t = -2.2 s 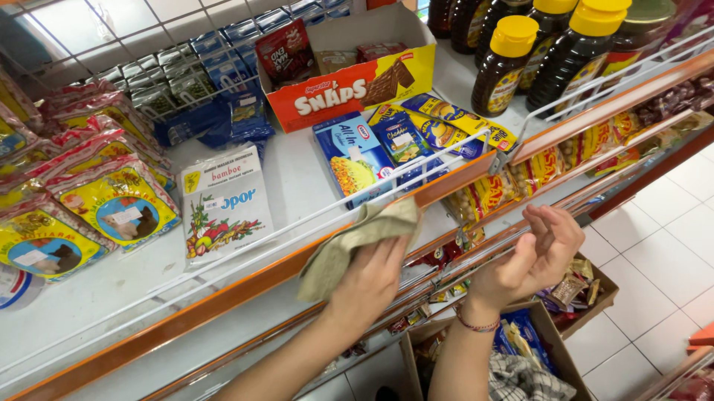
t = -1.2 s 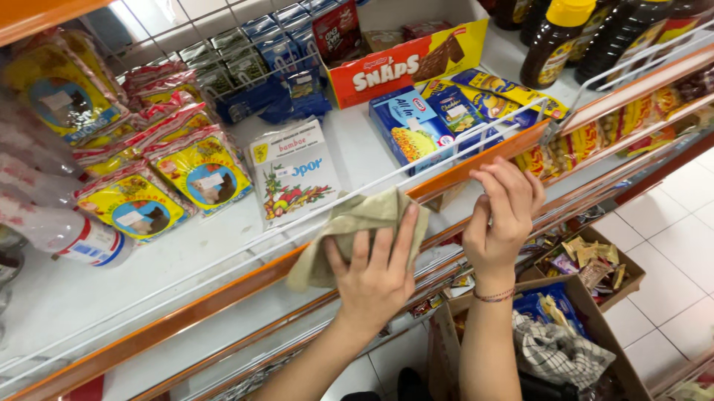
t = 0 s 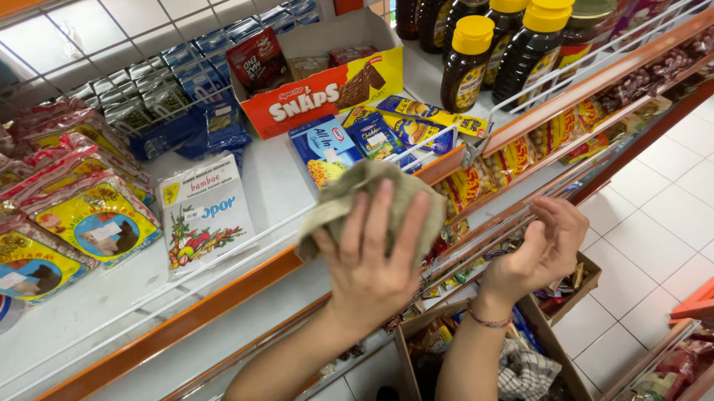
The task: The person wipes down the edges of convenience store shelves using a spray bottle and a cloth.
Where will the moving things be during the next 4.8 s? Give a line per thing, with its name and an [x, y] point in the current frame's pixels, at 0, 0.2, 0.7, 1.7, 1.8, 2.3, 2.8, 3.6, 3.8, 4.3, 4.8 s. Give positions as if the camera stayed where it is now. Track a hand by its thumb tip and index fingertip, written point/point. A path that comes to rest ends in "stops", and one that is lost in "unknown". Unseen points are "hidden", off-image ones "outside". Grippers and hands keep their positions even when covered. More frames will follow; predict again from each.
olive green cloth: [370, 212] [369, 186] [357, 226] [436, 203] [455, 189] [406, 224] [411, 198] [130, 332] outside outside outside
left hand: [407, 237]/[414, 194] [399, 207]/[405, 155] [371, 251]/[387, 216] [504, 209]/[467, 161] [511, 201]/[484, 153] [450, 250]/[454, 208] [422, 225]/[441, 184] [185, 340]/[174, 311] outside outside outside
right hand: [535, 225]/[538, 204] [499, 217]/[501, 201] [458, 208]/[466, 179] [511, 212]/[519, 191] [526, 220]/[538, 198] [537, 219]/[551, 205] [468, 223]/[479, 209] [106, 396]/[90, 352] outside outside outside

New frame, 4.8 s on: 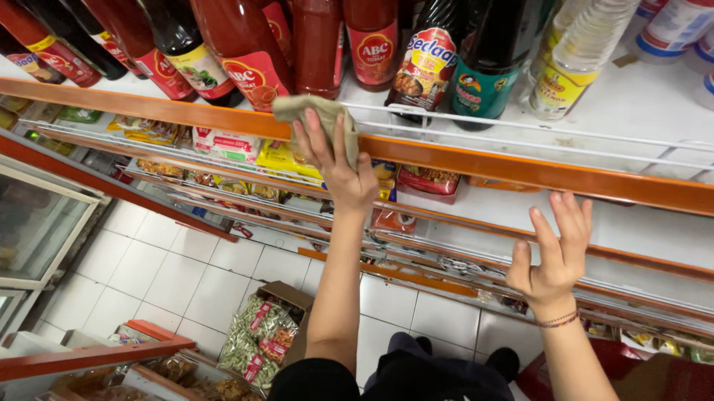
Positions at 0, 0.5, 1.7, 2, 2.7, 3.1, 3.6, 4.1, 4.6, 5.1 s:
olive green cloth: [321, 127] [393, 225] [382, 221] [434, 230] [424, 223] [594, 248] outside outside outside outside
left hand: [369, 151]/[348, 115] [432, 244]/[415, 216] [401, 232]/[401, 215] [440, 251]/[451, 231] [453, 233]/[452, 215] [613, 262]/[664, 256] outside outside outside outside
right hand: [524, 237]/[532, 210] [477, 266]/[480, 241] [469, 262]/[464, 242] [471, 257]/[469, 239] [501, 277]/[500, 256] [632, 319]/[646, 298] outside outside outside outside

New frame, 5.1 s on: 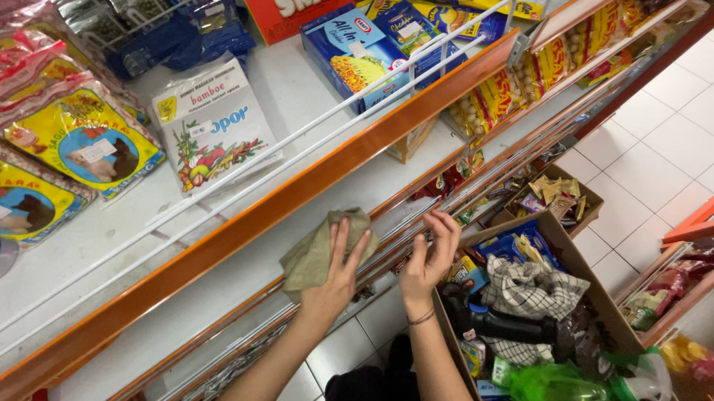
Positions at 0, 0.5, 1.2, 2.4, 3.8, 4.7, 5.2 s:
olive green cloth: [326, 252] [374, 242] [464, 177] [167, 384] outside [558, 392] [574, 386]
black and white checkered cloth: [533, 294] [533, 294] [533, 294] [533, 294] [533, 294] [533, 294] [545, 267]
left hand: [346, 262]/[365, 229] [403, 257]/[399, 222] [485, 191]/[483, 157] [196, 389]/[188, 372] outside [532, 328]/[541, 264] [549, 288]/[548, 267]
right hand: [421, 234]/[425, 217] [442, 233]/[448, 215] [480, 240]/[485, 225] [198, 373]/[180, 363] outside [575, 384]/[592, 377] [586, 347]/[628, 329]

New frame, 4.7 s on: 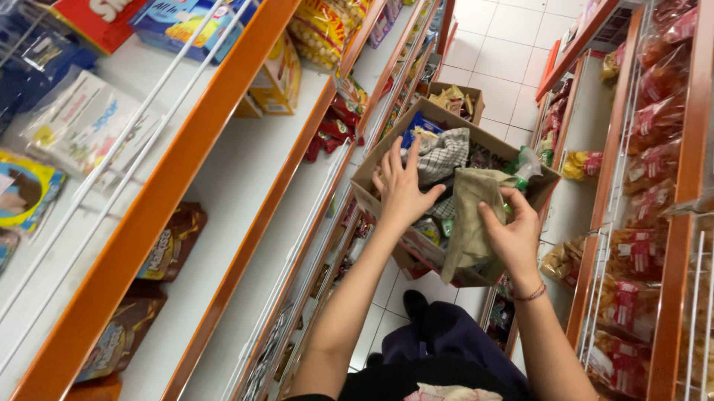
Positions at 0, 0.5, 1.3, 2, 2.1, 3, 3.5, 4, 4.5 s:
olive green cloth: [475, 217] [477, 203] [493, 224] [493, 224] [493, 224] [493, 224] [493, 224] hidden hidden
black and white checkered cloth: [442, 158] [443, 139] [418, 143] [425, 177] [425, 183] [359, 213] [206, 321] hidden hidden
left hand: [439, 188]/[417, 139] [431, 152]/[422, 139] [391, 97]/[385, 92] [380, 133]/[346, 116] [410, 160]/[368, 142] [369, 242]/[288, 201] [228, 333]/[120, 312] unknown
right hand: [482, 204]/[489, 192] [472, 174]/[484, 143] [435, 188]/[444, 124] [426, 175]/[413, 157] [422, 164]/[420, 162] [399, 180]/[386, 188] [243, 256]/[237, 243] outside unknown

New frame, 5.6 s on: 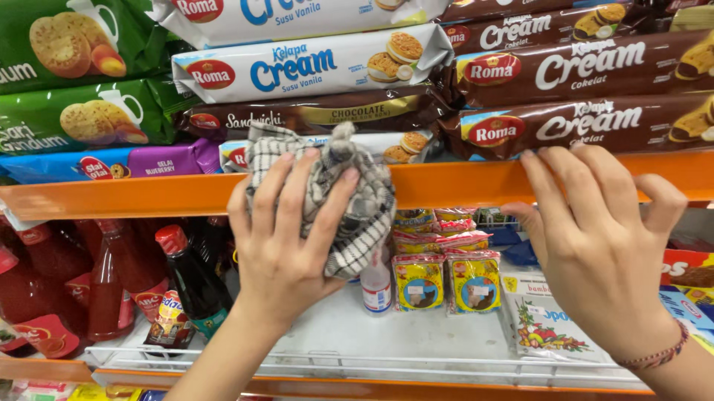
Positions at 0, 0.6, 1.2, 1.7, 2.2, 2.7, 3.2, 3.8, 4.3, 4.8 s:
black and white checkered cloth: [321, 198] [435, 200] [495, 208] [675, 194] outside outside outside [591, 197] [278, 191] [292, 191]
left hand: [373, 237]/[350, 171] [452, 209]/[470, 171] [523, 214]/[539, 178] [706, 218]/outside outside outside outside [635, 246]/[680, 209] [307, 229]/[304, 172] [361, 255]/[345, 171]
right hand: [522, 208]/[539, 159] [522, 215]/[544, 196] [614, 226]/[617, 217] outside outside outside outside outside [468, 272]/[479, 209] [400, 226]/[388, 174]

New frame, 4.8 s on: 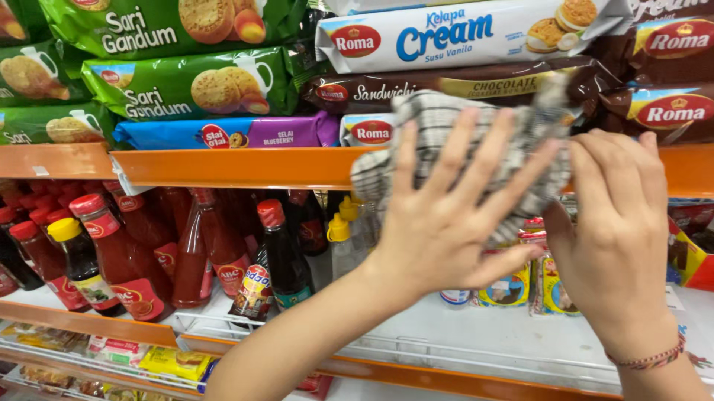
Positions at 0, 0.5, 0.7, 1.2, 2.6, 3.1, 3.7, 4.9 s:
black and white checkered cloth: [463, 165] [440, 176] [363, 179] [248, 164] [80, 163] [50, 251] [304, 340] [272, 344]
left hand: [534, 234]/[543, 142] [471, 198]/[514, 150] [393, 200]/[429, 146] [276, 193]/[292, 147] [112, 201]/[126, 175] [65, 294]/[71, 251] [323, 356]/[329, 338] [274, 354]/[288, 346]
right hand: [560, 208]/[568, 151] [563, 206]/[585, 176] [493, 213]/[512, 154] [325, 226]/[312, 156] [201, 230]/[202, 163] [239, 254]/[228, 205] [353, 355]/[349, 333] [334, 352]/[329, 349]

